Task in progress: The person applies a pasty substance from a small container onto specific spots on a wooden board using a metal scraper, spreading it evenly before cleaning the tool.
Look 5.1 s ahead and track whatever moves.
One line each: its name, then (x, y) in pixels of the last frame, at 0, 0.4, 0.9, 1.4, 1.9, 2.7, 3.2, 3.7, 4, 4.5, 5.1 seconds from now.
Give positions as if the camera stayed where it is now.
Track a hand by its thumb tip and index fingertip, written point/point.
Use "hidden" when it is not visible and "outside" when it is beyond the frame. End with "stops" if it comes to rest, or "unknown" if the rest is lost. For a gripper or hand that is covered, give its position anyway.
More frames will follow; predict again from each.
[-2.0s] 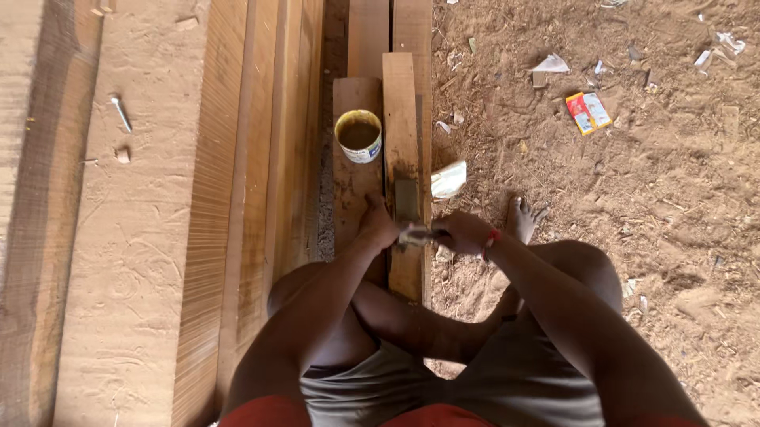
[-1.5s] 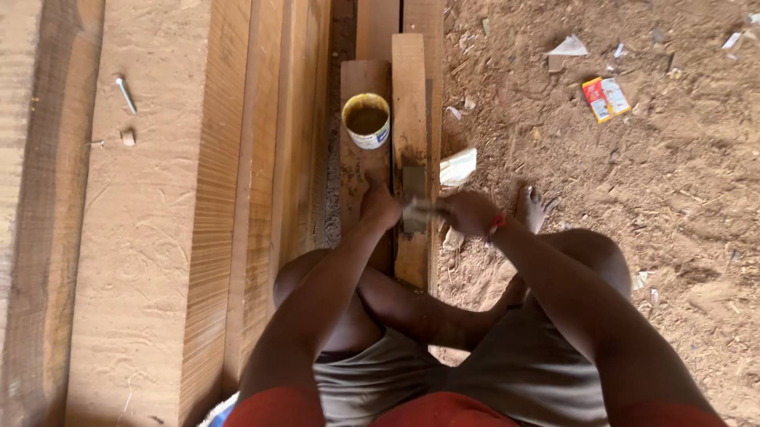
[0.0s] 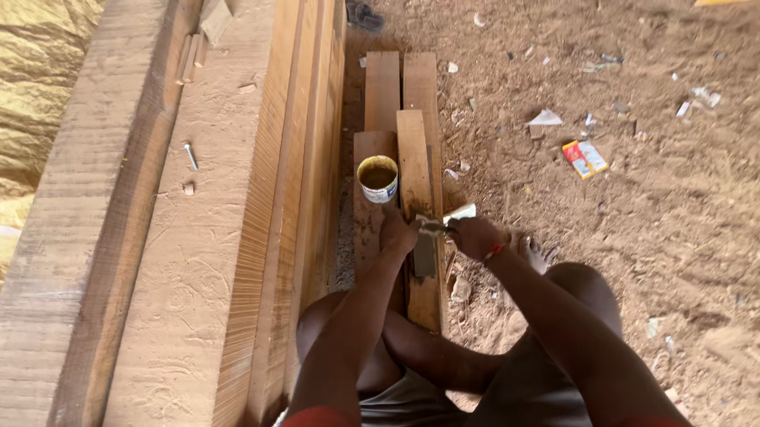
wide-bladed metal scraper with dark handle: (449, 229) (446, 240) (443, 242) (445, 249) (433, 248) (431, 249) (435, 245) (442, 245) (429, 266) (423, 258) (442, 250)
left hand: (421, 221)/(387, 205) (419, 228)/(391, 213) (415, 232)/(404, 218) (416, 243)/(399, 239) (407, 241)/(385, 243) (406, 240)/(392, 237) (405, 232)/(392, 232) (412, 237)/(396, 228) (404, 245)/(391, 238) (399, 242)/(387, 233) (418, 232)/(410, 221)
right hand: (448, 230)/(450, 231) (442, 242)/(449, 243) (442, 248)/(447, 244) (454, 258)/(449, 251) (445, 259)/(443, 252) (434, 258)/(434, 254) (437, 254)/(438, 250) (444, 249)/(437, 247) (434, 270)/(433, 271) (431, 268)/(431, 268) (443, 257)/(440, 255)

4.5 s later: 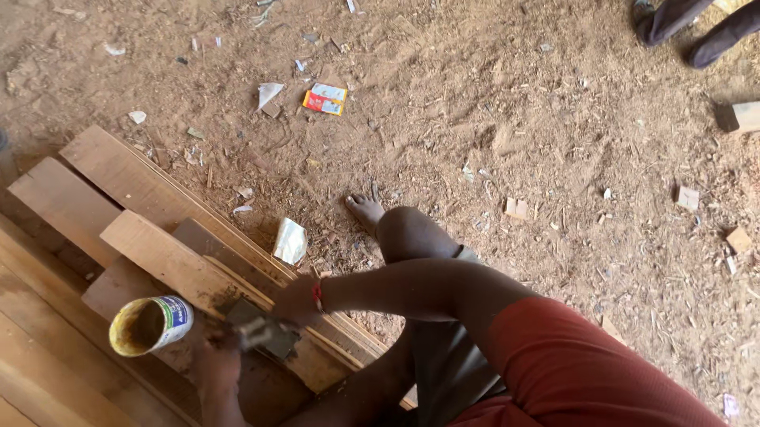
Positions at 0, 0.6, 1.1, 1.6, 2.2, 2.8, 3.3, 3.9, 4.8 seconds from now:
wide-bladed metal scraper with dark handle: (275, 318) (282, 296) (282, 282) (274, 288) (267, 281) (286, 308) (280, 299) (257, 292) (264, 295)
left hand: (241, 331)/(224, 332) (245, 308)/(230, 304) (246, 312)/(224, 321) (235, 311)/(206, 321) (241, 308)/(209, 312) (249, 316)/(208, 320) (226, 315)/(210, 322) (215, 318)/(214, 327) (213, 319)/(222, 310)
right hand: (288, 322)/(289, 320) (289, 299)/(287, 299) (285, 288)/(283, 286) (280, 292)/(277, 288) (275, 288)/(271, 283) (292, 304)/(288, 303) (289, 305)/(289, 304) (277, 304)/(265, 291) (255, 287)/(250, 295)

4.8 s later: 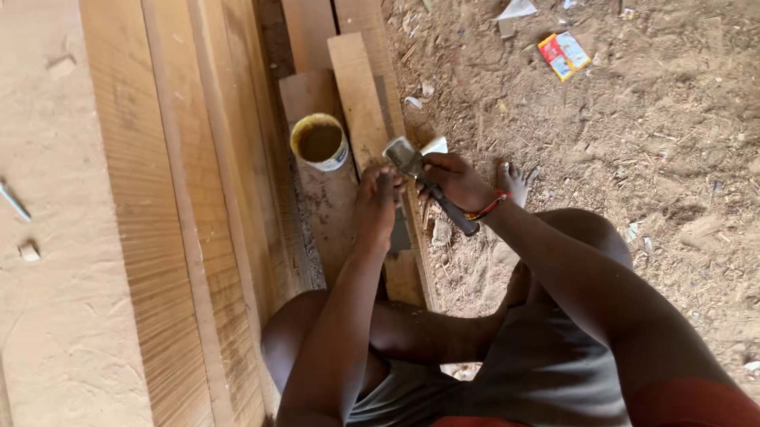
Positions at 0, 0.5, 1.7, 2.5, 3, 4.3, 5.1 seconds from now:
wide-bladed metal scraper with dark handle: (429, 184) (424, 185) (446, 184) (433, 186) (446, 184) (446, 178) (415, 173)
left hand: (386, 172)/(392, 170) (399, 172)/(396, 167) (425, 170)/(412, 160) (410, 171)/(401, 161) (395, 165)/(401, 165) (401, 163)/(404, 160) (361, 156)/(362, 154)
right hand: (428, 171)/(417, 175) (421, 170)/(415, 174) (443, 174)/(437, 173) (431, 178)/(428, 183) (437, 176)/(432, 179) (440, 175)/(430, 173) (442, 196)/(440, 183)

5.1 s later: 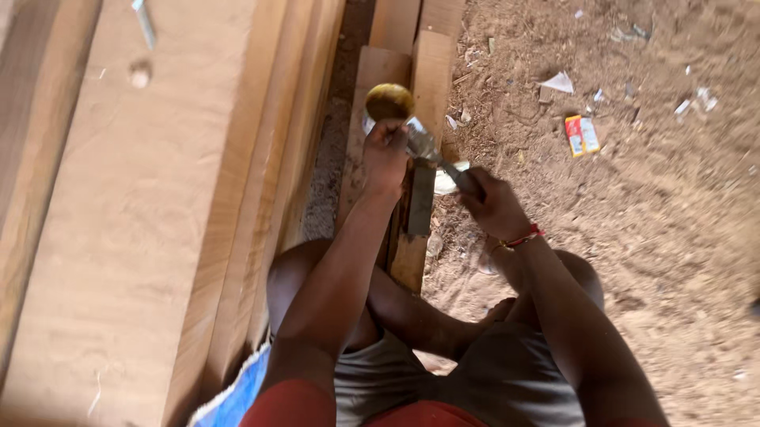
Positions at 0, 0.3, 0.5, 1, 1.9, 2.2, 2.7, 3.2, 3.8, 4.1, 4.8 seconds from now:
wide-bladed metal scraper with dark handle: (446, 166) (443, 118) (422, 119) (412, 109) (422, 112) (533, 100) (500, 172) (480, 171) (469, 173) (469, 173) (461, 178)
left hand: (406, 127)/(408, 125) (393, 132)/(381, 119) (402, 141)/(379, 124) (400, 137)/(379, 119) (397, 133)/(382, 119) (399, 135)/(394, 124) (409, 132)/(411, 130) (429, 144)/(435, 159) (443, 152)/(445, 159) stops
right hand: (460, 197)/(463, 185) (464, 142)/(470, 131) (438, 129)/(442, 113) (407, 118)/(416, 107) (438, 115)/(446, 110) (542, 148)/(536, 139) (500, 183)/(509, 186) (479, 173)/(467, 180) (471, 172)/(455, 180) (477, 168)/(459, 182) (471, 171)/(450, 188)

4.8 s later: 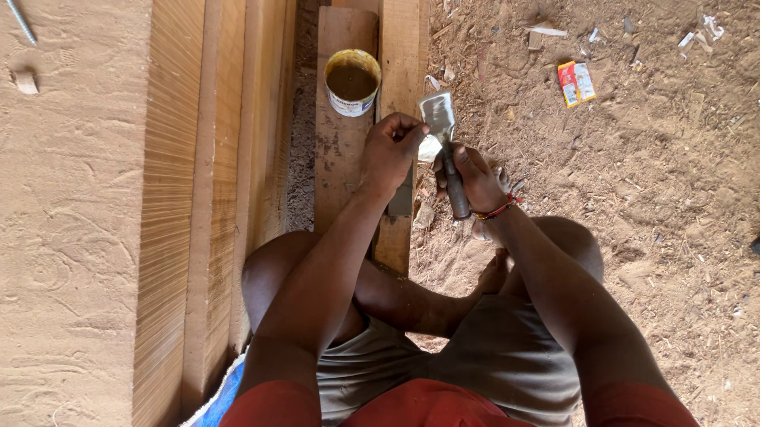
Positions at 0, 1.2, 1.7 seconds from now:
wide-bladed metal scraper with dark handle: (448, 154) (448, 141) (418, 60)
left hand: (425, 129)/(422, 132) (434, 137)/(423, 141) (410, 111)/(411, 118)
right hand: (458, 145)/(438, 166) (453, 141)/(444, 150) (411, 64)/(421, 63)

